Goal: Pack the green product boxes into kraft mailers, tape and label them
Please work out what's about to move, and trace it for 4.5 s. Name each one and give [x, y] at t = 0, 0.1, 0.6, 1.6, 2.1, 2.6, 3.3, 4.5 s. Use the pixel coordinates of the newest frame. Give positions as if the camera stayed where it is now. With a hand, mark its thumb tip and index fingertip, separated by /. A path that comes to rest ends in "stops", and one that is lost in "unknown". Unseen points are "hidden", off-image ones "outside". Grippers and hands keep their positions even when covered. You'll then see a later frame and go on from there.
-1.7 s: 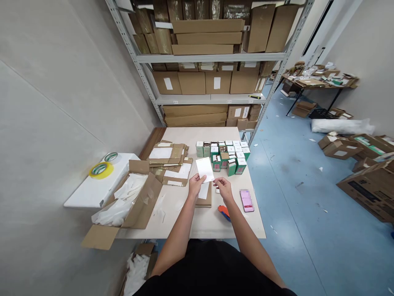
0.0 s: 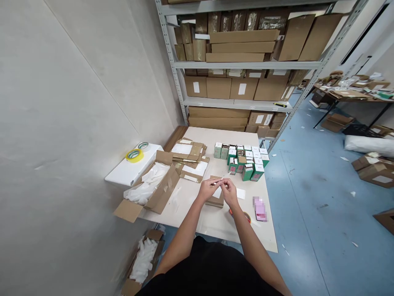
white shipping label: [220, 181] [219, 181] [219, 179] [124, 214] outside outside [110, 221] [214, 185]
label backing paper: hidden hidden hidden [155, 205] [105, 260] hidden hidden hidden
left hand: [221, 183]/[222, 181] [219, 180]/[221, 180] [220, 181]/[221, 180] [109, 219]/[116, 217] outside outside [115, 235]/[99, 229] [208, 190]/[206, 188]
right hand: [220, 182]/[220, 184] [221, 183]/[221, 185] [221, 183]/[222, 185] [163, 203]/[165, 200] [103, 258]/[110, 253] unknown

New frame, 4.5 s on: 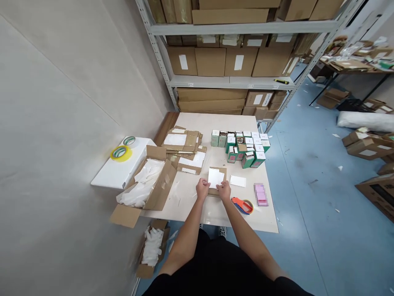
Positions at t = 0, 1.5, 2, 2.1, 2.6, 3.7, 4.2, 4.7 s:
white shipping label: [215, 178] [215, 179] [195, 178] [194, 178] hidden hidden hidden hidden
small taped kraft mailer box: [217, 181] [215, 181] [203, 180] [203, 179] [204, 174] [105, 257] outside hidden
left hand: [210, 184]/[207, 182] [212, 190]/[214, 180] [198, 183]/[198, 182] [197, 185]/[198, 180] [200, 186]/[199, 174] [126, 280]/[97, 277] outside unknown
right hand: [217, 185]/[221, 185] [219, 188]/[224, 187] [210, 188]/[214, 186] [207, 189]/[212, 186] [207, 185]/[212, 179] [140, 258]/[136, 236] outside outside

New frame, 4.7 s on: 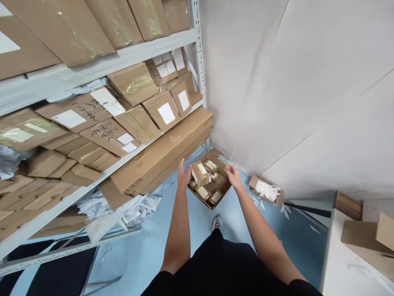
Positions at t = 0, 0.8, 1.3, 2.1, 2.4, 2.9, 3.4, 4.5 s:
left hand: [192, 165]/[186, 159] [370, 235]/[367, 222] outside outside outside outside outside outside
right hand: [225, 169]/[226, 165] [381, 267]/[385, 260] outside outside outside outside outside outside

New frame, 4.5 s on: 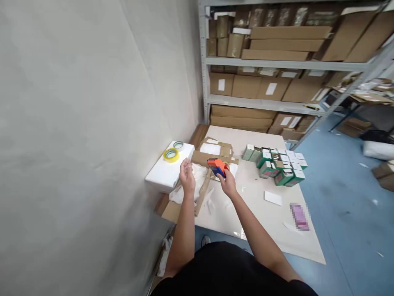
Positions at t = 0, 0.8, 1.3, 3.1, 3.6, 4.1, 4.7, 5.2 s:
orange and blue tape dispenser: [218, 168] [167, 173] [165, 169] stops
green product box: [284, 177] [284, 177] [284, 177] [281, 172] [280, 176] [280, 177] [241, 187] [237, 190]
left hand: [189, 165]/[186, 158] [134, 185]/[135, 181] [189, 161]/[190, 157] [283, 168]/[282, 167] [282, 174]/[282, 171] [282, 176]/[282, 173] [242, 185]/[240, 181] [237, 191]/[236, 182]
right hand: [218, 174]/[219, 174] [166, 177]/[167, 174] [198, 168]/[198, 161] unknown

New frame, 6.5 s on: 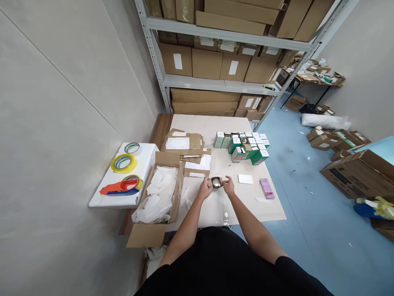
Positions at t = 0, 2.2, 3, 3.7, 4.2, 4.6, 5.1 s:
green product box: [216, 183] hidden [222, 207] stops
cream bottle with metal lid: [216, 182] [225, 168] [232, 166] [240, 162] stops

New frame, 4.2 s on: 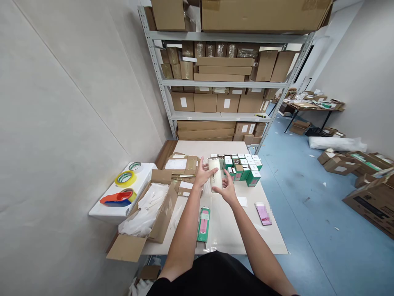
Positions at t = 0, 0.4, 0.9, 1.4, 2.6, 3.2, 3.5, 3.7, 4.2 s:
cream bottle with metal lid: [215, 175] [217, 175] [216, 175] [216, 176] [216, 176] [215, 181] [216, 183] [216, 185] [214, 193]
left hand: [216, 169]/[203, 156] [219, 169]/[204, 157] [219, 170]/[206, 157] [218, 170]/[207, 157] [218, 171]/[206, 158] [218, 172]/[206, 159] [219, 177]/[209, 165] [220, 181]/[210, 168] [220, 191]/[208, 177]

